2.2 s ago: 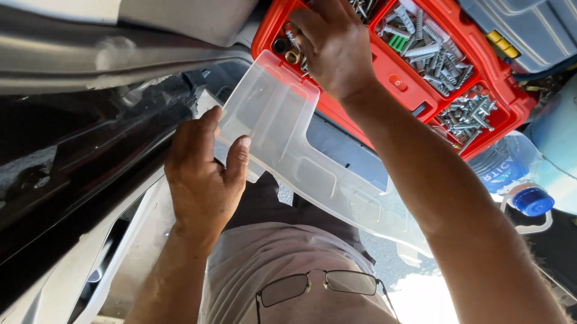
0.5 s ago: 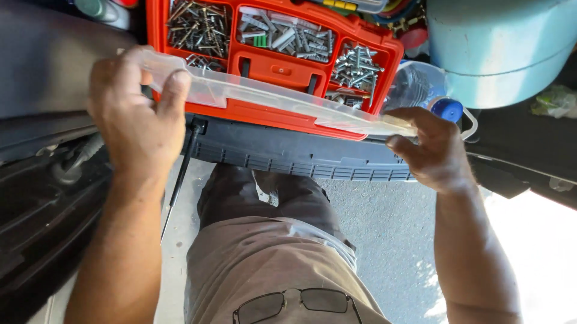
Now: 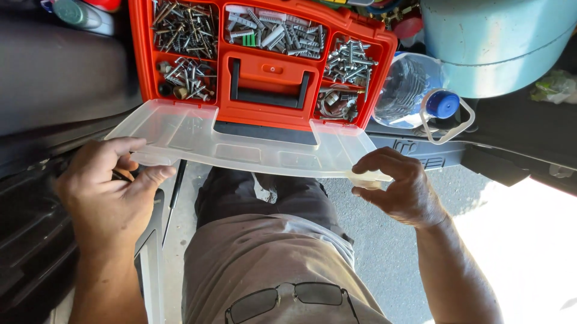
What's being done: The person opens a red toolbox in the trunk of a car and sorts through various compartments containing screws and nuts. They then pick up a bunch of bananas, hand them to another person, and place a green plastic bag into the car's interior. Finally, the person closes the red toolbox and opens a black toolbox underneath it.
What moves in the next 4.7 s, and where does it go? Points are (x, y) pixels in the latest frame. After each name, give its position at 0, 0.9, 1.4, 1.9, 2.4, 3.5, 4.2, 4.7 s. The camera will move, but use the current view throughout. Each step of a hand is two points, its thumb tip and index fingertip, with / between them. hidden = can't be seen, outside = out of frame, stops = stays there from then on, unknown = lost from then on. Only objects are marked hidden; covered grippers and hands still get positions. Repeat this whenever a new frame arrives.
clear plastic toolbox lid: (260, 153) (263, 152) (275, 71) (277, 34) (282, 23) (278, 20) (273, 27) (273, 27)
left hand: (176, 164)/(142, 144) (179, 156)/(145, 139) (163, 34)/(142, 8) unknown
right hand: (351, 189)/(355, 170) (352, 189)/(354, 169) (385, 75)/(383, 68) (369, 17)/(369, 20) (375, 9)/(376, 13) (370, 5)/outside (348, 133)/(350, 114) (359, 211)/(357, 200)

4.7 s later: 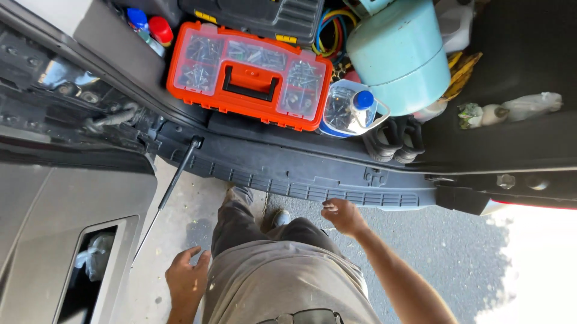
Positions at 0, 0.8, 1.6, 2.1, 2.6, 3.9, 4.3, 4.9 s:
bunch of bananas: (462, 74) (462, 74) (462, 74) (462, 74) (453, 92) (455, 86) (450, 89) (460, 91)
light blue gas cylinder: (398, 56) (398, 56) (398, 56) (398, 56) (384, 55) hidden (348, 38) (355, 40)
black car key with keyring: hidden hidden hidden hidden (327, 23) hidden (275, 32) (315, 54)
right hand: (323, 211)/(324, 205) (264, 166)/(262, 160) (343, 199)/(340, 195) (381, 139)/(375, 139) (440, 99)/(432, 111) (449, 94)/(443, 103) (452, 99)/(452, 104) (465, 101)/(468, 104)

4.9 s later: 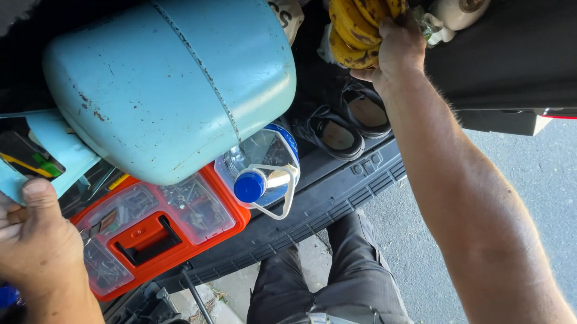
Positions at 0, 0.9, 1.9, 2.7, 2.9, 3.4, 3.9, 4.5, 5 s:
bunch of bananas: (362, 29) outside outside outside outside outside outside outside outside
light blue gas cylinder: (171, 88) (191, 108) stops
black car key with keyring: (111, 252) (218, 311) hidden hidden outside outside outside outside outside
left hand: (43, 179)/(33, 184) (222, 274)/(272, 237) outside outside outside outside outside outside outside
right hand: (387, 25)/(399, 11) (442, 284)/(397, 233) outside outside outside outside outside outside outside

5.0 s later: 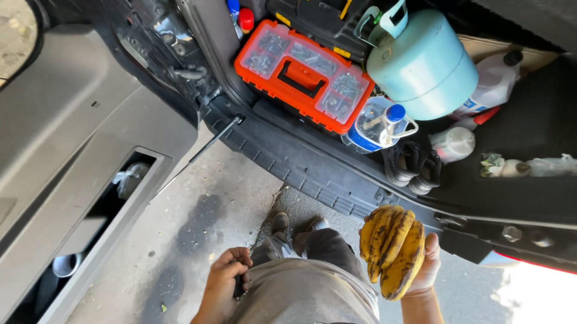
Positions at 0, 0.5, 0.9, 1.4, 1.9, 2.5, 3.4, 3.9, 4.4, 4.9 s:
bunch of bananas: (393, 248) (401, 241) (415, 244) (450, 253) (502, 271) (490, 264) (498, 256) (498, 256) (497, 248) (486, 254)
light blue gas cylinder: (422, 65) (422, 65) (422, 65) (422, 65) (422, 65) (436, 78) (434, 134) (444, 125) (441, 129) (442, 136)
black car key with keyring: (239, 285) (235, 270) (232, 264) (275, 233) (347, 59) hidden hidden hidden hidden hidden
left hand: (245, 272)/(250, 255) (244, 252)/(247, 243) (241, 244)/(247, 238) (292, 207)/(286, 211) (367, 51)/(348, 27) (412, 37)/(404, 43) (456, 196)/(456, 191) (527, 174)/(513, 170) (512, 185)/(504, 175) (485, 185)/(482, 189)
right hand: (433, 236)/(376, 210) (447, 229)/(387, 202) (463, 237)/(403, 209) (494, 253)/(439, 222) (540, 279)/(493, 245) (529, 279)/(485, 243) (499, 248)/(497, 255) (532, 269)/(495, 266) (515, 254)/(482, 255) (530, 274)/(490, 247)

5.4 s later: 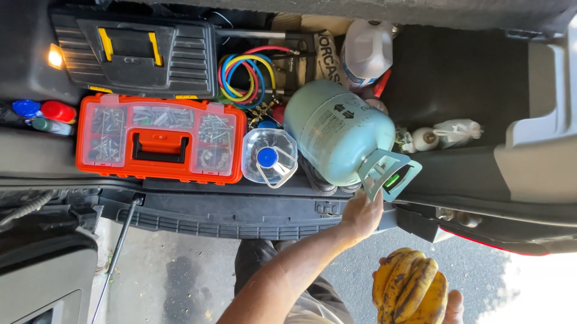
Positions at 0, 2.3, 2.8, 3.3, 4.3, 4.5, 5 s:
bunch of bananas: (410, 289) hidden hidden (241, 301) outside outside outside
light blue gas cylinder: (340, 132) (338, 150) stops
left hand: (369, 204)/(379, 178) outside outside outside outside outside outside

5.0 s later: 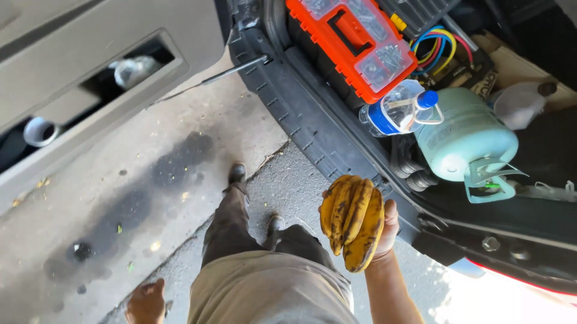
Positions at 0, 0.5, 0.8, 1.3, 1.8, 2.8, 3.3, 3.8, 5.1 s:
bunch of bananas: (352, 219) outside outside outside outside outside outside outside outside
left hand: (160, 277)/(159, 284) outside outside outside outside outside outside outside outside
right hand: (391, 204)/(338, 183) (272, 304)/(213, 318) outside outside outside outside outside outside outside

